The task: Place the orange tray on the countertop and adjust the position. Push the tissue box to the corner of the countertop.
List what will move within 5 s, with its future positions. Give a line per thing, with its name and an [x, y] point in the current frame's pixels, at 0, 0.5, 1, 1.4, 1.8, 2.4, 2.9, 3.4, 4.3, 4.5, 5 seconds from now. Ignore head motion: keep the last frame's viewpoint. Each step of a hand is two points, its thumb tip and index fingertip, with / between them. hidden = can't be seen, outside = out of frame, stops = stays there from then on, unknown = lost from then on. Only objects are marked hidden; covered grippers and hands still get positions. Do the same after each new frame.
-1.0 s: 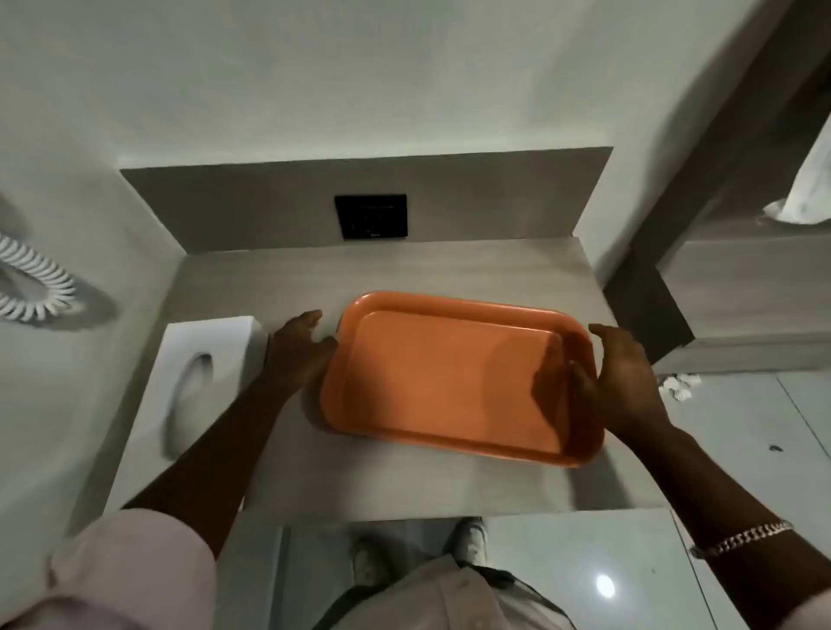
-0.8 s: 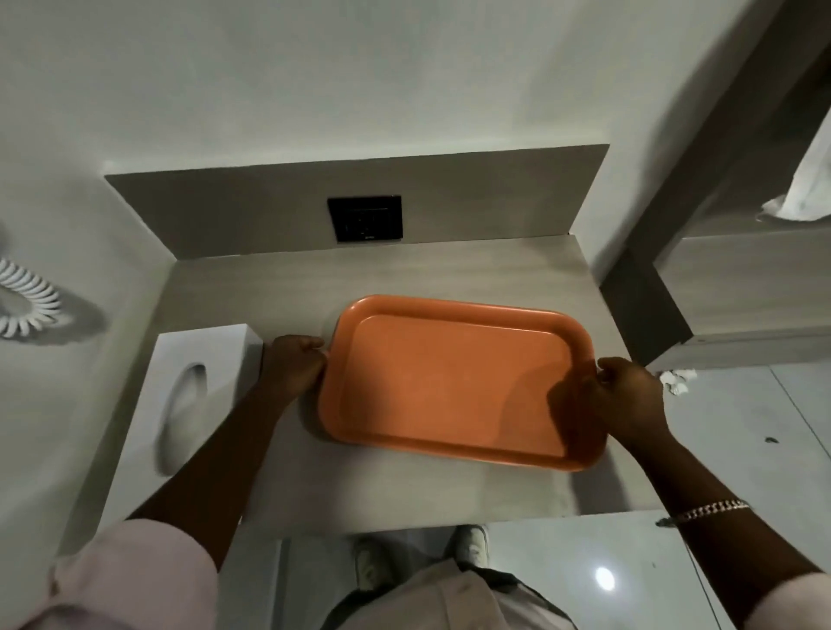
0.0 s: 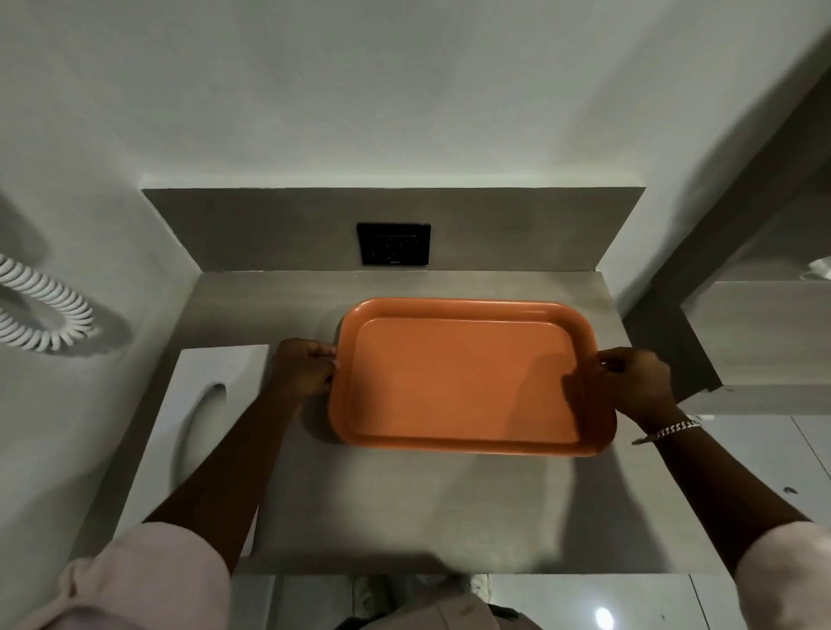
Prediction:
orange tray: [470, 377] [460, 371] [460, 370] [459, 371] [459, 360] [454, 327] stops
white tissue box: [197, 439] [197, 439] [197, 439] [197, 439] [197, 439] [197, 439] [197, 439] [197, 439] [201, 444] [201, 444] [163, 418]
left hand: [334, 369]/[334, 358] [329, 366]/[332, 357] [412, 399]/[392, 353] [441, 478]/[422, 417] [443, 466]/[422, 406] [440, 424]/[420, 369] [429, 415]/[414, 362] [366, 422]/[334, 373] [259, 454]/[166, 420] [258, 451]/[165, 417] [218, 428]/[123, 392]
right hand: [602, 369]/[594, 363] [585, 367]/[576, 360] [513, 393]/[531, 364] [467, 470]/[483, 413] [464, 461]/[484, 406] [461, 418]/[480, 371] [459, 410]/[476, 365] [407, 425]/[416, 360] [287, 493]/[279, 429] stops

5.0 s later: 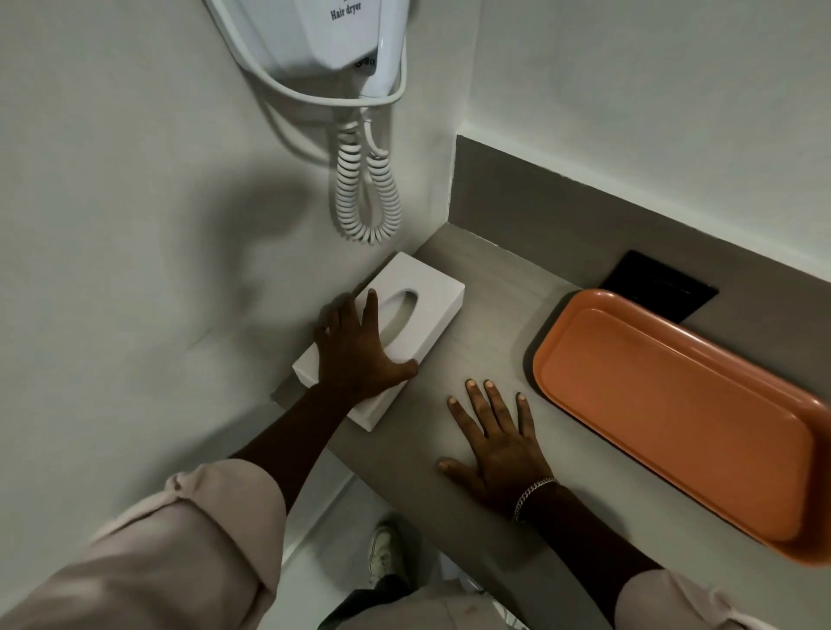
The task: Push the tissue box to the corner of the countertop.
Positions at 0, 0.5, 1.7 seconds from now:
white tissue box: [383, 331] [381, 330] [391, 306]
left hand: [415, 365]/[367, 294] [411, 366]/[374, 305] [397, 398]/[388, 331]
right hand: [440, 457]/[454, 397] [436, 454]/[450, 391] [415, 376]/[410, 312]

